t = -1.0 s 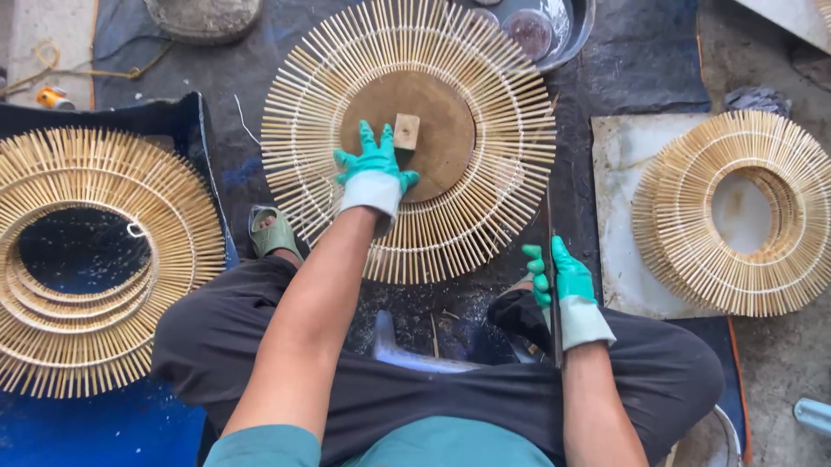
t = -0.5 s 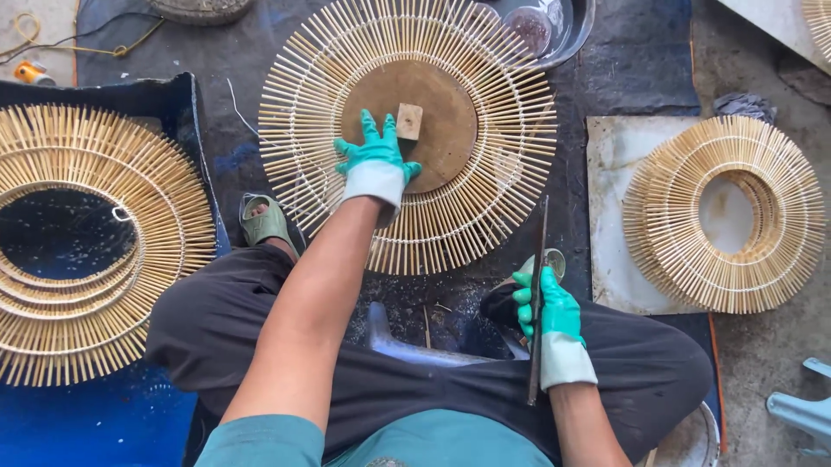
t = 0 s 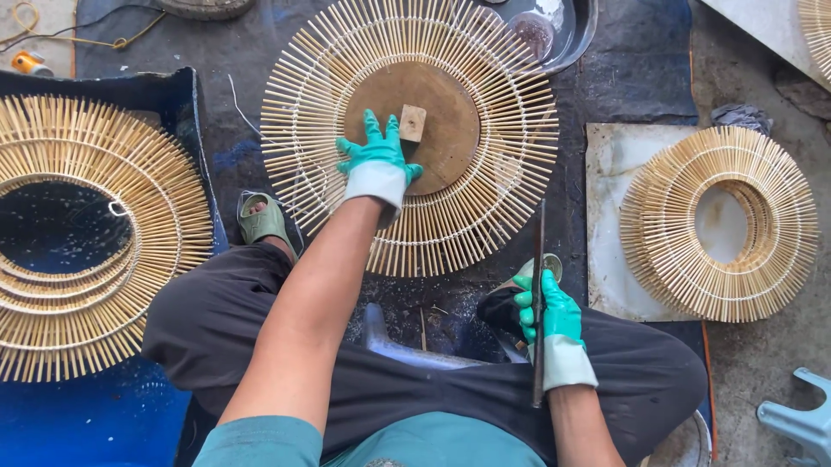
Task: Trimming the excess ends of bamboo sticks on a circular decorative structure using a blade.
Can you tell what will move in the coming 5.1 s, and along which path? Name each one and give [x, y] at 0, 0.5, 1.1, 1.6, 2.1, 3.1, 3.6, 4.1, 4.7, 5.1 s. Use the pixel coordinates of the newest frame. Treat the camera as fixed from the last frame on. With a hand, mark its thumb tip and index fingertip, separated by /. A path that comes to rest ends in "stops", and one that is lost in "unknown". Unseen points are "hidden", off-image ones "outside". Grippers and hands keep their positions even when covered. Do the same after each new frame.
circular bamboo stick ring: [410, 131] [417, 132] [424, 132] [426, 134] [433, 141] [436, 150] [438, 153] [437, 162] stops
round wooden disc with block handle: [412, 127] [417, 130] [424, 128] [425, 130] [433, 135] [436, 143] [438, 145] [438, 153] [434, 156] [433, 158]
long dark metal blade: [539, 302] [546, 277] [550, 272] [559, 276] [559, 280] [560, 285] [560, 291] [566, 291] [559, 297] [561, 296]
left hand: [421, 173]/[391, 114] [420, 174]/[397, 114] [431, 170]/[396, 115] [432, 176]/[397, 115] [446, 182]/[407, 131] [439, 196]/[412, 143] [438, 203]/[413, 156] [448, 208]/[412, 168] [445, 216]/[408, 172] [430, 218]/[405, 175]
right hand: [551, 273]/[520, 280] [560, 250]/[527, 255] [565, 243]/[532, 251] [572, 244]/[539, 253] [575, 252]/[542, 257] [575, 259]/[541, 262] [572, 260]/[539, 266] [581, 264]/[547, 267] [571, 267]/[538, 274] [574, 267]/[541, 274]

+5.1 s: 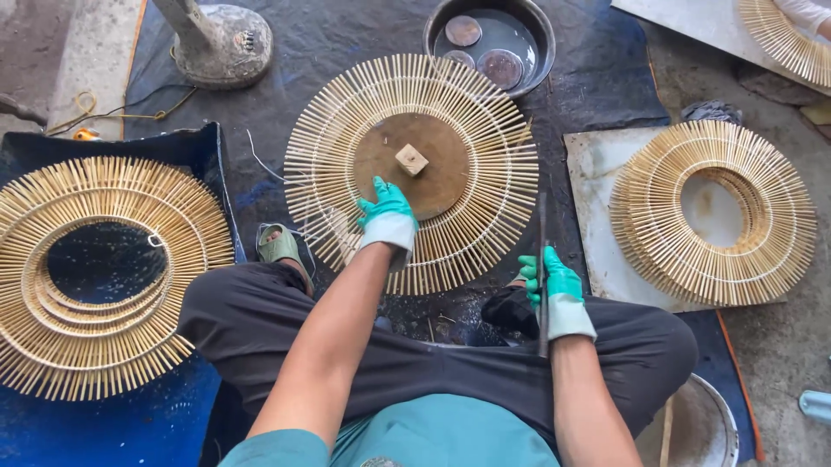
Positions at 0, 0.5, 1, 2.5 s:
long dark metal blade: [543, 275] [540, 275] [540, 271] [495, 131]
left hand: [415, 216]/[390, 183] [411, 217]/[379, 186] [405, 222]/[366, 188] [311, 234]/[312, 235]
right hand: [549, 245]/[522, 258] [545, 245]/[519, 258] [547, 242]/[521, 256] [448, 164]/[450, 156]

